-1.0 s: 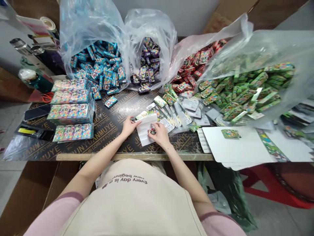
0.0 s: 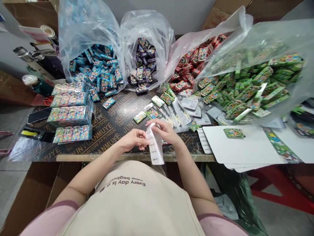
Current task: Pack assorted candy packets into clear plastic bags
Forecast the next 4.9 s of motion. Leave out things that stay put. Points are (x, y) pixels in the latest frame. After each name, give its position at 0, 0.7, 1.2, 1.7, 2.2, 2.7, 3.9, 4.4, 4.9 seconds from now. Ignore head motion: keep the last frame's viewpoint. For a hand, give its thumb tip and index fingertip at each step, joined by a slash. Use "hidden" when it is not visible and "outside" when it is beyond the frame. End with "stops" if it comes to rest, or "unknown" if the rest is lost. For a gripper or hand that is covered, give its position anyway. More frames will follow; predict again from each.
white label sheet: (155, 144) (143, 121) (145, 141) (146, 145) (144, 143) (141, 145) (146, 143) stops
left hand: (150, 143)/(146, 141) (140, 124)/(128, 107) (142, 133)/(138, 138) (141, 132)/(138, 136) (141, 133)/(138, 135) (143, 135)/(139, 138) (140, 132)/(138, 134) (144, 133)/(143, 135) (143, 131)/(143, 135)
right hand: (152, 127)/(148, 126) (153, 126)/(153, 127) (154, 130)/(157, 136) (157, 132)/(157, 135) (159, 134)/(159, 137) (154, 136)/(155, 137) (152, 130)/(153, 132) (146, 132)/(144, 130) (148, 130)/(149, 133)

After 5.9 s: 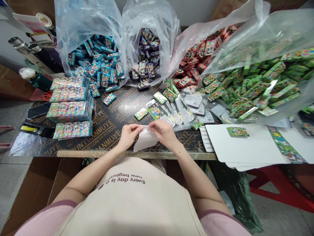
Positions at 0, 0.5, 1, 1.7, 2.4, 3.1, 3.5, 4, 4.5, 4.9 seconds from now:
white label sheet: (146, 138) (147, 133) (146, 135) (138, 133) (156, 140) stops
clear bag with green printed header: hidden hidden hidden hidden hidden hidden (175, 107) (175, 107) (180, 96) (120, 126)
blue candy packet: (109, 99) (109, 99) (109, 99) (109, 99) (109, 99) (110, 97) (119, 97) (116, 98) stops
left hand: (144, 128)/(144, 131) (144, 128)/(146, 129) (145, 127)/(143, 130) (129, 120)/(127, 123) (151, 126)/(149, 130) (112, 101)/(105, 95) (115, 101)/(114, 94) (117, 107)/(115, 101) (121, 116)/(122, 112) (113, 118)/(130, 116)
right hand: (149, 127)/(148, 129) (150, 128)/(150, 130) (152, 127)/(149, 129) (158, 140)/(165, 129) (155, 136)/(161, 124) (154, 129)/(159, 119) (167, 119)/(172, 112) (165, 111)/(177, 101) (185, 94)/(185, 90) (125, 124)/(133, 126)

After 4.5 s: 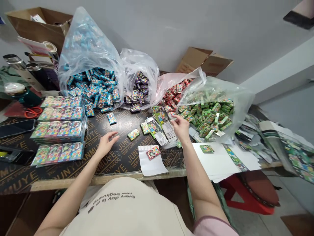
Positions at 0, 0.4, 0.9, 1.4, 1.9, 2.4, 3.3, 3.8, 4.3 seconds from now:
clear bag with green printed header: (167, 121) (118, 146) (120, 155) (120, 150) (122, 147) (120, 138) (126, 152) (127, 154) (127, 156)
left hand: (119, 136)/(119, 132) (115, 139)/(130, 137) (122, 150)/(128, 146) (121, 143)/(125, 140) (120, 137)/(116, 143) (120, 142)/(117, 141) (118, 133)/(123, 137) (124, 139)/(124, 138) (124, 143)/(124, 143)
right hand: (171, 120)/(170, 117) (124, 144)/(132, 146) (121, 147)/(127, 146) (129, 136)/(131, 127) (122, 138)/(123, 133) (123, 144)/(122, 135) (138, 133)/(131, 131) (133, 139)/(131, 137) (132, 140)/(131, 141)

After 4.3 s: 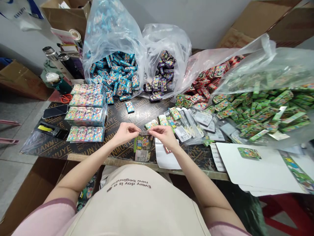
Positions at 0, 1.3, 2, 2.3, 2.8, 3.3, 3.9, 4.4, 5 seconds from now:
clear bag with green printed header: (143, 146) (123, 135) (126, 133) (126, 131) (126, 134) (127, 132) stops
blue candy packet: (130, 107) (139, 114) (143, 129) hidden hidden hidden hidden hidden hidden
purple candy packet: (156, 97) (156, 97) (156, 97) (156, 97) (157, 96) (143, 122) (143, 127) (147, 129) hidden
left hand: (141, 133)/(141, 133) (136, 146)/(143, 131) (139, 140)/(138, 118) (139, 139)/(138, 117) (139, 139)/(140, 122) (143, 123)/(141, 119) (142, 124)/(140, 128) (136, 140)/(137, 119) (137, 139)/(138, 119)
right hand: (149, 131)/(148, 132) (139, 123)/(140, 108) (142, 138)/(144, 120) (148, 126)/(151, 115) (151, 99)/(159, 91) (145, 116)/(142, 124) (145, 134)/(146, 116) (146, 137)/(148, 122) (158, 125)/(161, 110)

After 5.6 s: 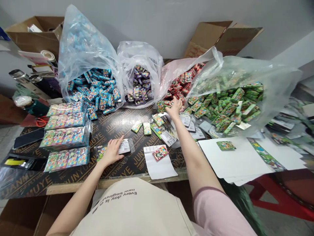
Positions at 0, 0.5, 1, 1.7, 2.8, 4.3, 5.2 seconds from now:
clear bag with green printed header: (114, 149) (114, 149) (112, 149) (114, 149) (113, 149) (113, 149) (129, 157)
red candy packet: (176, 105) (159, 108) (118, 139) (137, 135) (128, 144) hidden hidden
green candy packet: (147, 128) (147, 128) (147, 128) (147, 128) (136, 141) (134, 143) (128, 150)
left hand: (122, 154)/(124, 136) (128, 153)/(126, 136) (122, 133)/(122, 134) (125, 156)/(124, 136) (134, 149)/(132, 138) (122, 157)/(122, 134) (119, 140)/(124, 140)
right hand: (167, 106)/(174, 97) (153, 112)/(160, 100) (130, 150)/(132, 142) (136, 141)/(143, 125) (142, 137)/(133, 142) (136, 149)/(134, 134) (131, 135)/(132, 132)

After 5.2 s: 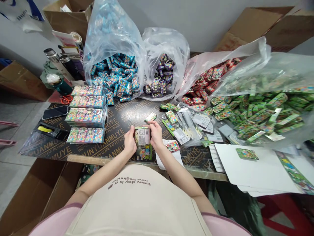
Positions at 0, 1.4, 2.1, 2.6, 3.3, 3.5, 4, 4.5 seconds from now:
clear bag with green printed header: (143, 144) (146, 145) (147, 146) (147, 146) (147, 147) (144, 144) (136, 138) (135, 140)
left hand: (136, 126)/(139, 128) (146, 130)/(148, 129) (147, 131)/(151, 132) (147, 132)/(147, 133) (149, 132)/(150, 131) (143, 129)/(144, 127) (139, 157)/(148, 146) (146, 140)/(152, 133)
right hand: (147, 123)/(149, 122) (161, 129)/(159, 126) (168, 140)/(166, 141) (158, 126)/(160, 119) (148, 130)/(146, 123) (154, 124)/(154, 123) (161, 142)/(160, 140) (163, 142)/(161, 144)

